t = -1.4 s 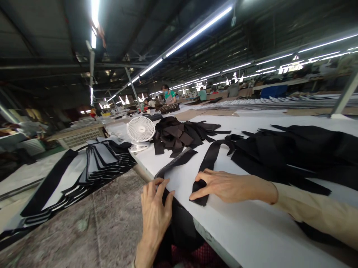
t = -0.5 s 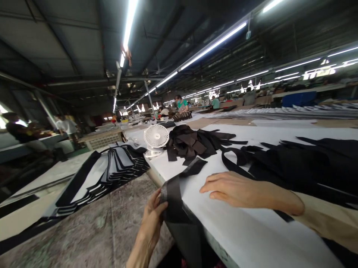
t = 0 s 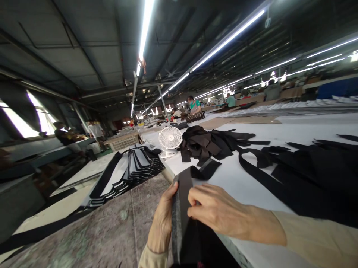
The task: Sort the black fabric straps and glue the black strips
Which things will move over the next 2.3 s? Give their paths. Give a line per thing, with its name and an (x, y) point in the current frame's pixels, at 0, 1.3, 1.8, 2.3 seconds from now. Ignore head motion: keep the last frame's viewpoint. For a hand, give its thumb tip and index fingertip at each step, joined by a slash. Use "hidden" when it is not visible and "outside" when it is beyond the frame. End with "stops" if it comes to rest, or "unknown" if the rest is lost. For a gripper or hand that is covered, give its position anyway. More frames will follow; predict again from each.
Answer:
black fabric strap: (186, 197) (208, 160) (199, 171) (196, 171)
black fabric strap: (189, 223) (187, 174) (194, 188) (187, 207)
left hand: (181, 183)/(183, 179) (179, 176)/(180, 171) (174, 180)/(167, 176) (180, 192)/(165, 178)
right hand: (193, 209)/(197, 217) (211, 151)/(218, 152) (202, 167)/(211, 170) (200, 170)/(209, 174)

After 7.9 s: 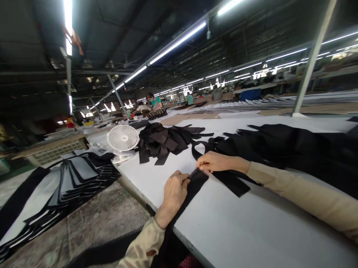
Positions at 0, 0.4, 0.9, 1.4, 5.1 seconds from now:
black fabric strap: (187, 195) (190, 191) (191, 190) (191, 189) (182, 189)
left hand: (187, 180)/(192, 180) (187, 179)/(193, 178) (187, 179)/(193, 178) (187, 179)/(195, 181) (169, 191)/(178, 187)

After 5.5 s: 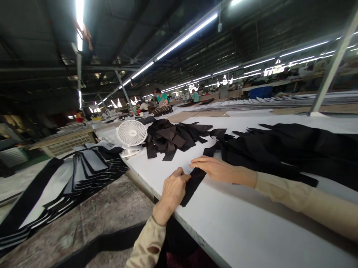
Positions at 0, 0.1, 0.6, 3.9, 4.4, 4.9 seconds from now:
black fabric strap: (197, 177) (196, 176) (196, 177) (205, 164) (205, 164) hidden
black fabric strap: (106, 243) (106, 243) (106, 243) outside (128, 259) (180, 209)
left hand: (185, 177)/(192, 177) (186, 177)/(191, 174) (179, 187)/(185, 185) (123, 206)/(126, 210) (180, 189)/(188, 189) (185, 172)/(188, 172)

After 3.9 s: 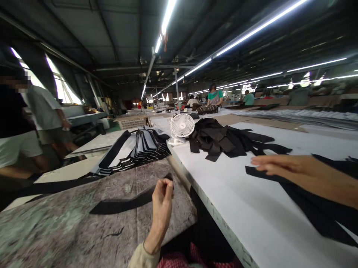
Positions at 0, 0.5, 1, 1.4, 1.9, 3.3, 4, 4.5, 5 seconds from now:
black fabric strap: (134, 202) (185, 228) (227, 214) (240, 206) (246, 200) (255, 196) (256, 194) (238, 196) (243, 193)
left hand: (175, 184)/(176, 188) (237, 196)/(246, 199) (236, 180)/(241, 182) (250, 182)/(257, 184) (260, 178)/(255, 190) (253, 183)/(260, 186) (255, 182)/(261, 189) (243, 182)/(249, 180) (235, 182)/(246, 186)

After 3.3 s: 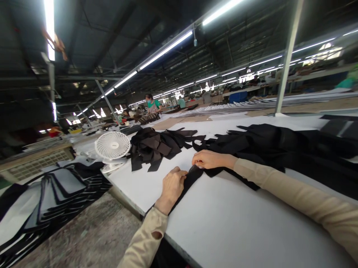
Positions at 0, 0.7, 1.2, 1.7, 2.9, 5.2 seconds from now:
black fabric strap: (185, 188) (186, 186) (175, 195) (176, 191) (178, 182) (183, 175)
left hand: (183, 176)/(189, 175) (183, 175)/(190, 178) (177, 179)/(182, 174) (170, 183)/(180, 181) (169, 182)/(178, 180) (163, 190)/(170, 190)

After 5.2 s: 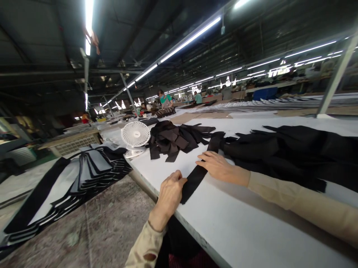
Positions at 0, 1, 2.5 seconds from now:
left hand: (181, 181)/(188, 182) (174, 187)/(174, 185) unknown
right hand: (208, 167)/(192, 169) (204, 176)/(182, 186) unknown

